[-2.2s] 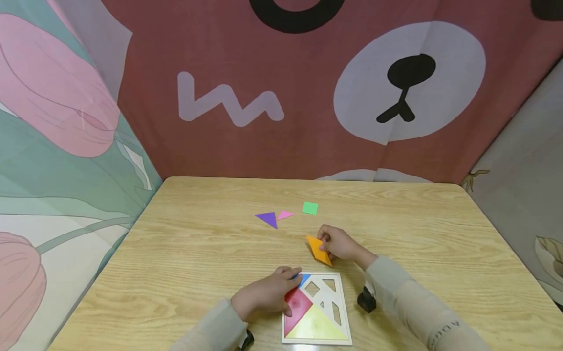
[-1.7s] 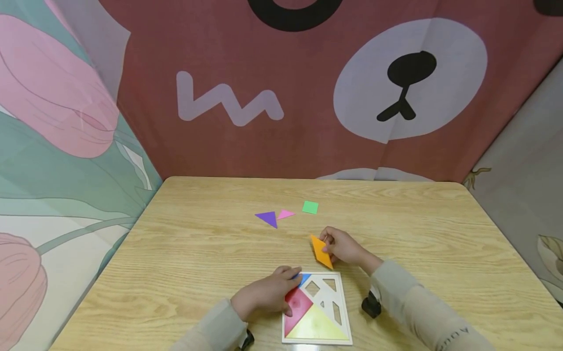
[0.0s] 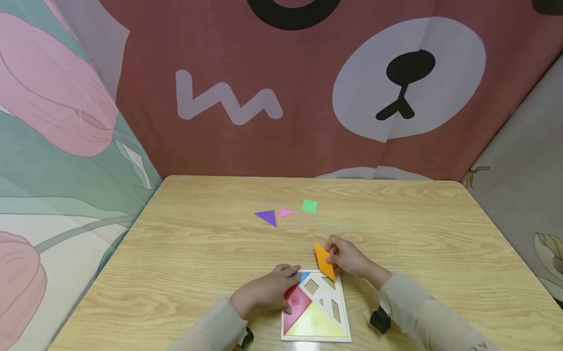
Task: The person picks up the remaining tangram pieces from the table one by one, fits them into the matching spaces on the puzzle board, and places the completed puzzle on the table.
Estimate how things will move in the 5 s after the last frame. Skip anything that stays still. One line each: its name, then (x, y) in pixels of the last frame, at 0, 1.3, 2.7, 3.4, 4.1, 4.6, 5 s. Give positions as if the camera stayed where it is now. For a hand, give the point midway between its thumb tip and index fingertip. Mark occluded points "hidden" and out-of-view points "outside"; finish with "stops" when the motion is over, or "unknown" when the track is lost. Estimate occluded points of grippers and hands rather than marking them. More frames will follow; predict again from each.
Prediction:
orange parallelogram tangram piece: (325, 262) (326, 272) (329, 278) (331, 283) (332, 290) (332, 295) (331, 301)
right hand: (328, 256) (330, 266) (327, 265) (327, 270) (328, 278) (328, 283) (328, 286)

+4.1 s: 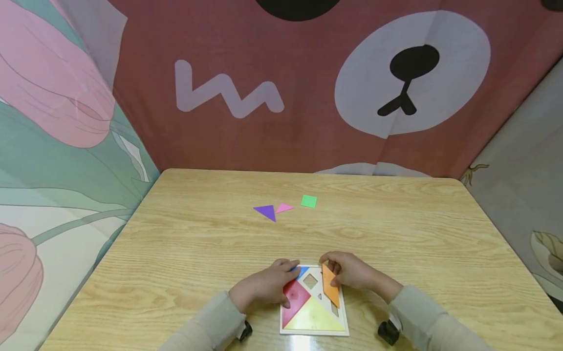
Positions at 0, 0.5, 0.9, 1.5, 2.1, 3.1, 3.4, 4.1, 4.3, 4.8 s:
orange parallelogram tangram piece: (331, 286) (331, 290) (330, 296) (330, 298) (332, 299) (334, 304) stops
right hand: (327, 273) (327, 278) (327, 282) (324, 287) (326, 291) (328, 298) (328, 297) (328, 297) (326, 293) (323, 261)

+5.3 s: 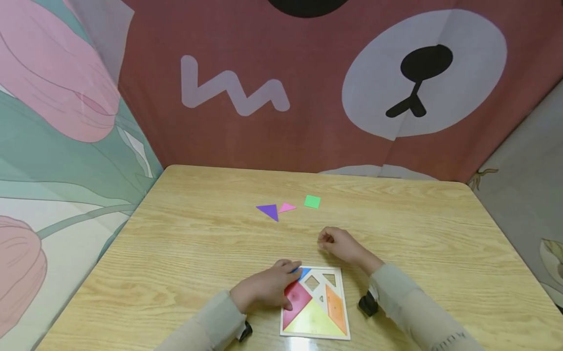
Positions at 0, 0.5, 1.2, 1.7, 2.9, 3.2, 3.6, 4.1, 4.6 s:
right hand: (322, 244) (323, 234) (319, 224) (319, 215) (314, 208) stops

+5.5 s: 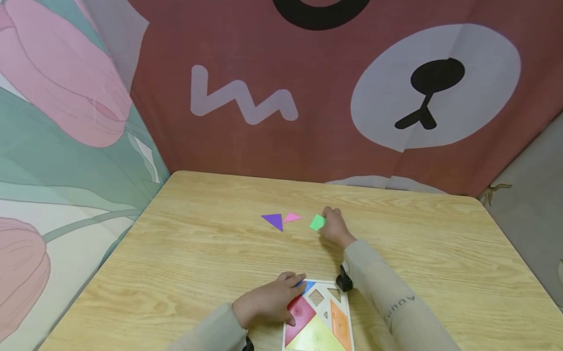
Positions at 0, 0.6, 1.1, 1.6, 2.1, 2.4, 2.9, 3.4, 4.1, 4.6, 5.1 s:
green square tangram piece: (318, 223) (321, 228) (326, 238) (325, 244) (324, 250) (322, 255) (323, 260) (324, 268) (326, 274) (326, 280) (325, 285)
right hand: (323, 225) (328, 226) (332, 235) (331, 241) (329, 246) (327, 250) (328, 255) (330, 265) (333, 271) (332, 277) (331, 282)

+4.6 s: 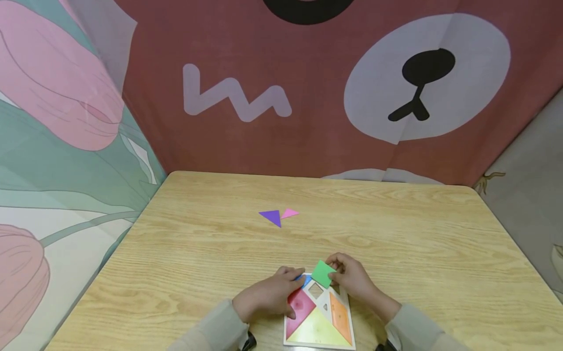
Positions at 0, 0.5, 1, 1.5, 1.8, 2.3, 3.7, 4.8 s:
green square tangram piece: (324, 274) (323, 279) (321, 283) (319, 285) (317, 286) (316, 288) stops
right hand: (330, 271) (329, 275) (327, 278) (324, 281) (323, 282) (320, 283) (317, 290) (318, 292)

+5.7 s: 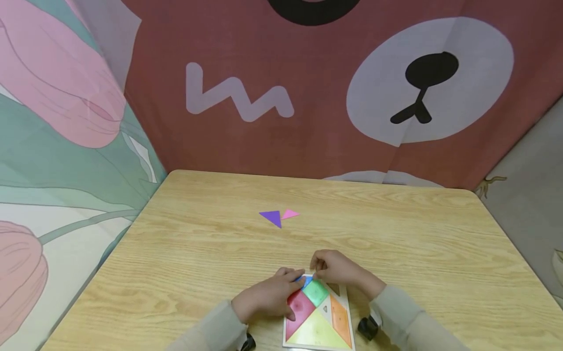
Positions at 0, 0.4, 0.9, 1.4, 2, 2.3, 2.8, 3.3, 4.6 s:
right hand: (315, 275) (317, 265) (313, 254) (312, 245) (306, 235) (304, 232) (299, 226) (295, 217) (296, 216)

